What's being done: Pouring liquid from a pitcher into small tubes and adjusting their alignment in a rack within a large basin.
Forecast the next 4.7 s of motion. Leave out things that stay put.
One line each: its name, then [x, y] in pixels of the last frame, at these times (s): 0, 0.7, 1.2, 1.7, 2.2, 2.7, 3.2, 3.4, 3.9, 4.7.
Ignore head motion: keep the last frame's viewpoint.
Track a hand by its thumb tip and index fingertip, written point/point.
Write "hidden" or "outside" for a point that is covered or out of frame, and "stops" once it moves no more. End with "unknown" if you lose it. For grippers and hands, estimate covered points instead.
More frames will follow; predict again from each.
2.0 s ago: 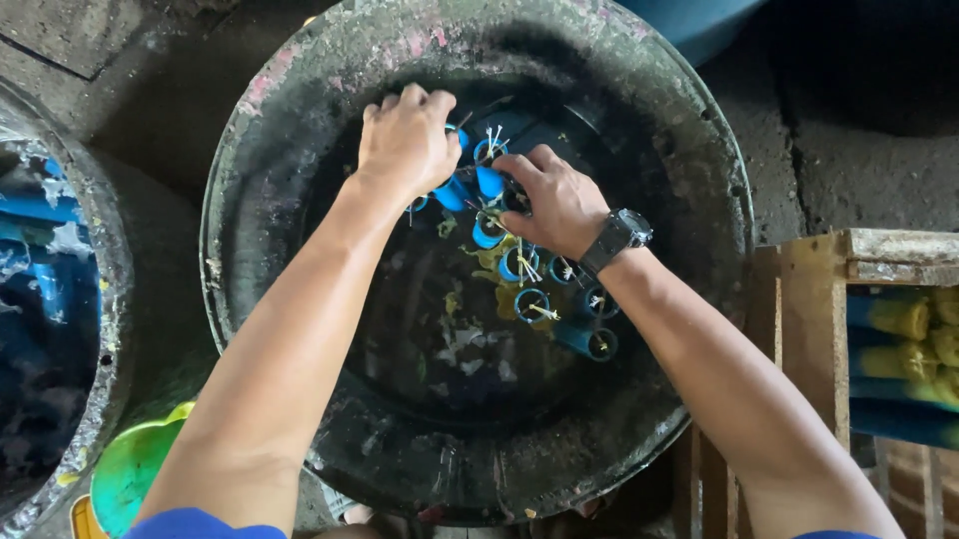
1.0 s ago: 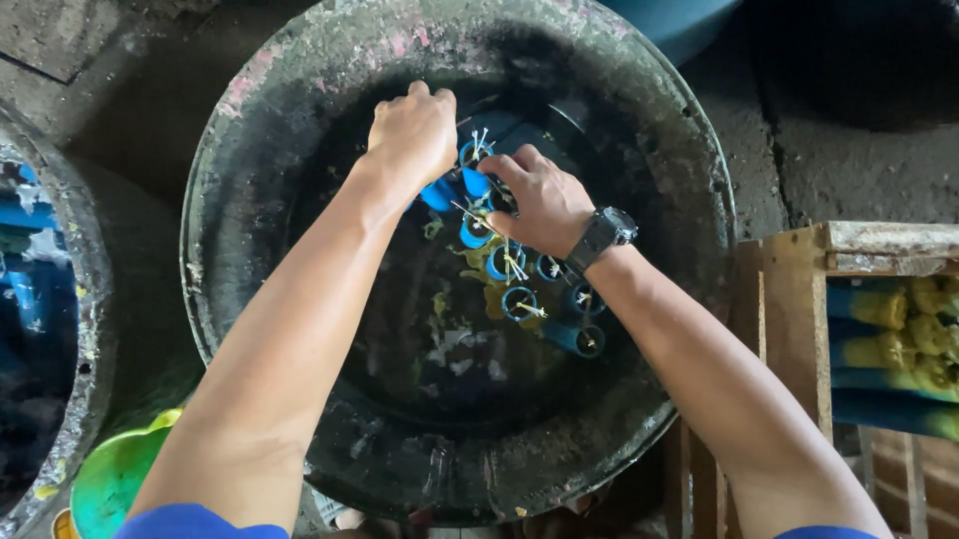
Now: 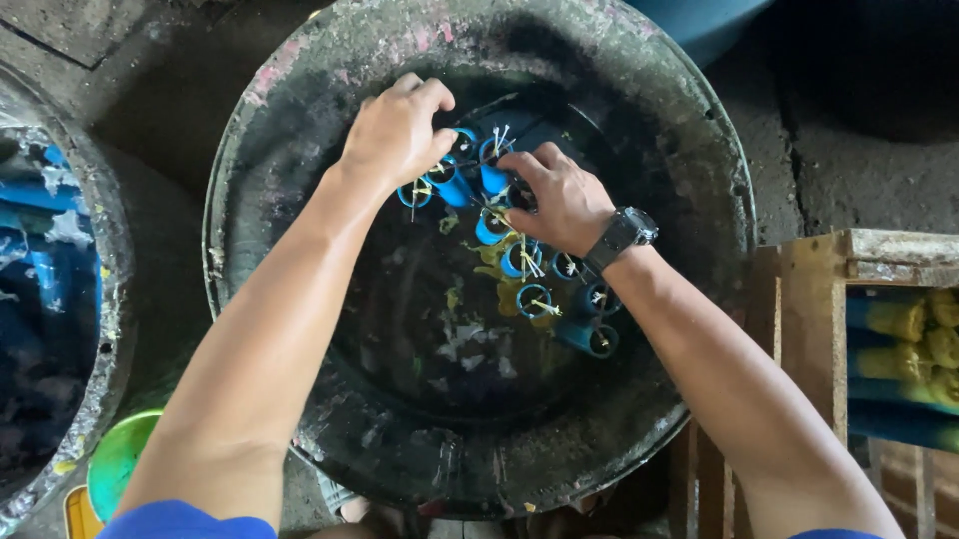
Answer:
blue tube mold with wick: [448, 181] [448, 181] [451, 180] [458, 187] [463, 195] [467, 196] [477, 194] [479, 193] [473, 201] hidden
left hand: [449, 133]/[444, 105] [441, 209]/[425, 151] [428, 176]/[431, 159] [438, 182]/[438, 170] [441, 188]/[443, 182] [449, 182]/[451, 178] [462, 207]/[466, 181] [459, 206]/[464, 182] [454, 205]/[460, 182] [469, 207]/[471, 178]

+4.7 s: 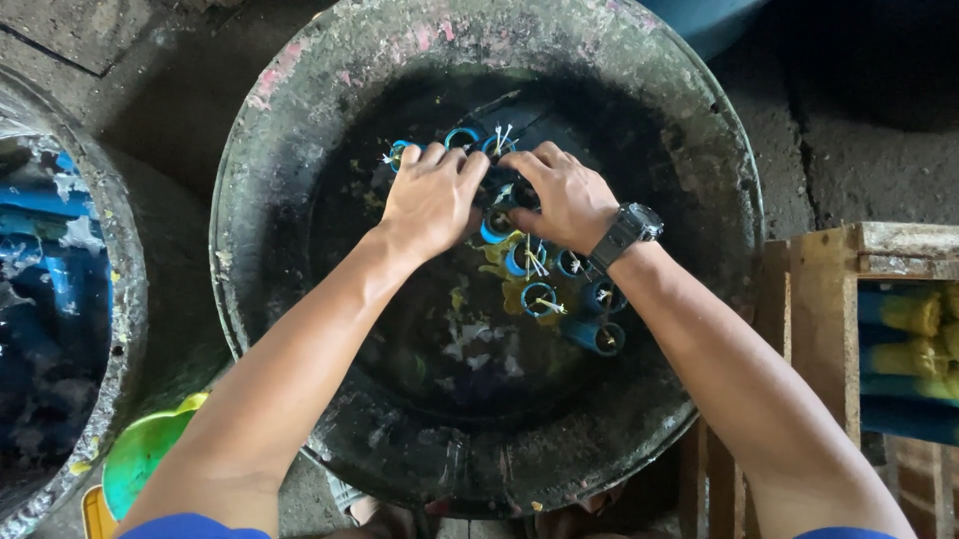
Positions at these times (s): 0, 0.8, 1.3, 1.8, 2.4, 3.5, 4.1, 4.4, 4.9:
left hand: [472, 203]/[474, 175] [468, 206]/[463, 167] [465, 208]/[462, 164] [466, 206]/[464, 164] [470, 208]/[464, 164] [442, 144]/[443, 136] [462, 138]/[466, 135] [462, 139]/[465, 136] [455, 120]/[457, 130]
right hand: [510, 219]/[505, 160] [514, 219]/[503, 166] [512, 216]/[499, 166] [511, 214]/[496, 164] [509, 213]/[489, 169] [510, 207]/[482, 175] stops

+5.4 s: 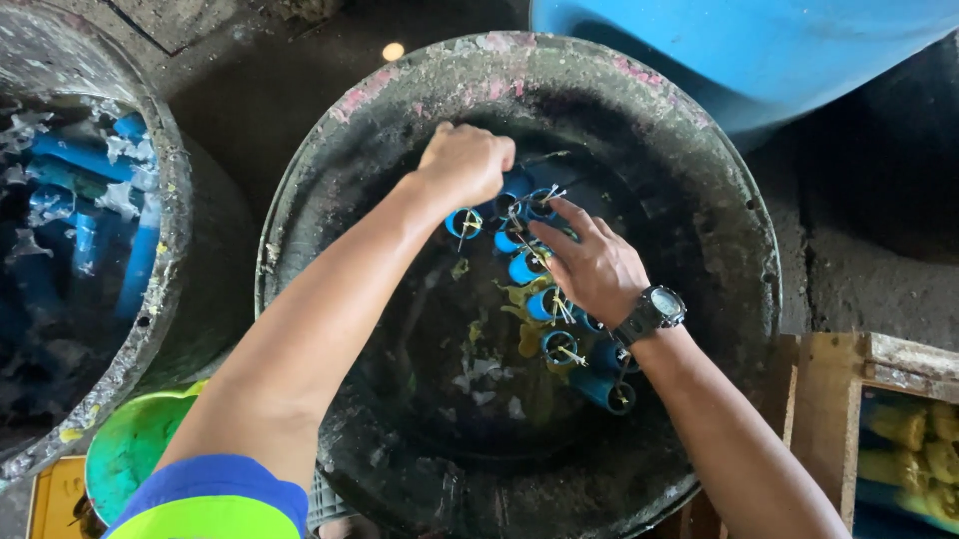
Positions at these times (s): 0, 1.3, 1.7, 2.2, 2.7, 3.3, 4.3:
blue tube mold with wick: [512, 190] [511, 199] [510, 199] [511, 193] [515, 184] [508, 185] [525, 172]
left hand: [495, 166]/[502, 170] [519, 193]/[526, 198] [518, 188]/[520, 193] [521, 175]/[517, 178] [520, 160]/[509, 172] [512, 160]/[506, 170] [516, 139]/[504, 164]

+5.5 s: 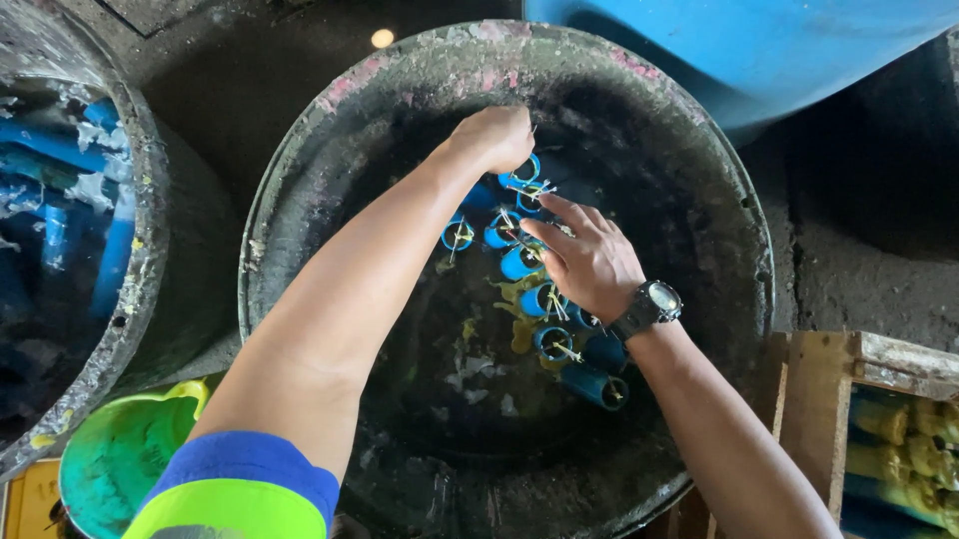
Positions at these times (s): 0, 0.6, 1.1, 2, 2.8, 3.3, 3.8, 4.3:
blue tube mold with wick: [479, 196] [479, 196] [479, 196] [479, 196] [479, 196] [479, 196] [399, 188] [389, 189]
left hand: [527, 139]/[514, 137] [526, 141]/[515, 138] [525, 142]/[518, 139] [515, 139]/[513, 152] [503, 143]/[519, 152] [496, 142]/[504, 150] [448, 181]/[441, 165] [453, 167]/[447, 151]
right hand: [549, 251]/[523, 224] [547, 249]/[523, 218] [548, 228]/[537, 186] [539, 191]/[529, 146] [529, 189]/[515, 143] stops

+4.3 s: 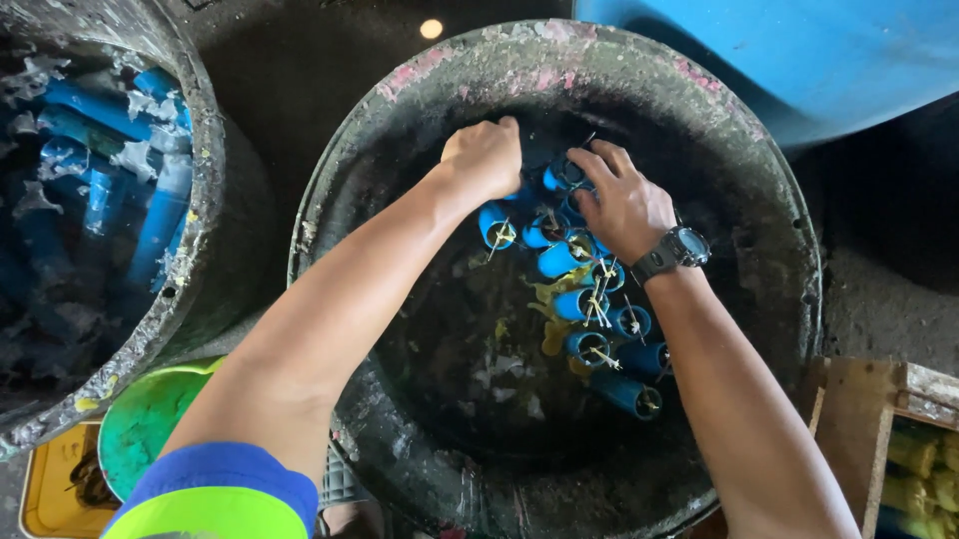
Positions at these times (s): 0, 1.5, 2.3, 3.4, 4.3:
left hand: [508, 166]/[502, 149] [538, 173]/[570, 144] [536, 174]/[584, 139] [529, 182]/[579, 139] [525, 185]/[578, 143]
right hand: [585, 194]/[570, 150] [578, 197]/[575, 153] [576, 197]/[581, 160] [568, 188]/[582, 152] [563, 183]/[581, 150]

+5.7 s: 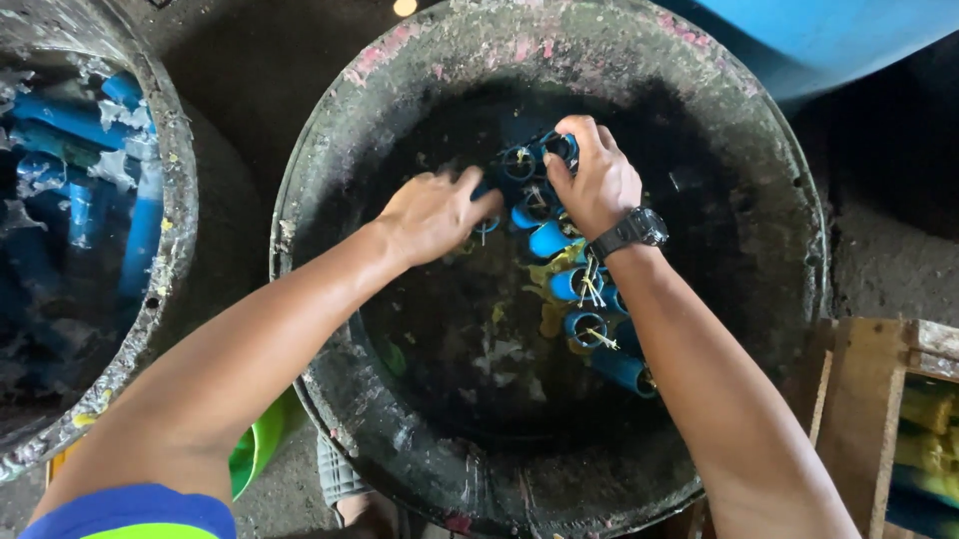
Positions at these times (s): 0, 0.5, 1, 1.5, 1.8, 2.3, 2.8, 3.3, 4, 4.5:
blue tube mold with wick: [485, 222] [480, 185] [470, 170] [474, 163] [475, 160] [477, 159] [477, 158] [475, 164] [479, 169] [481, 175]
left hand: [474, 217]/[495, 201] [480, 214]/[484, 169] [476, 195]/[469, 154] [480, 188]/[467, 151] [480, 187]/[465, 151] [479, 187]/[467, 149] [478, 184]/[469, 144] [473, 191]/[472, 148] [468, 199]/[474, 160] [473, 206]/[474, 164]

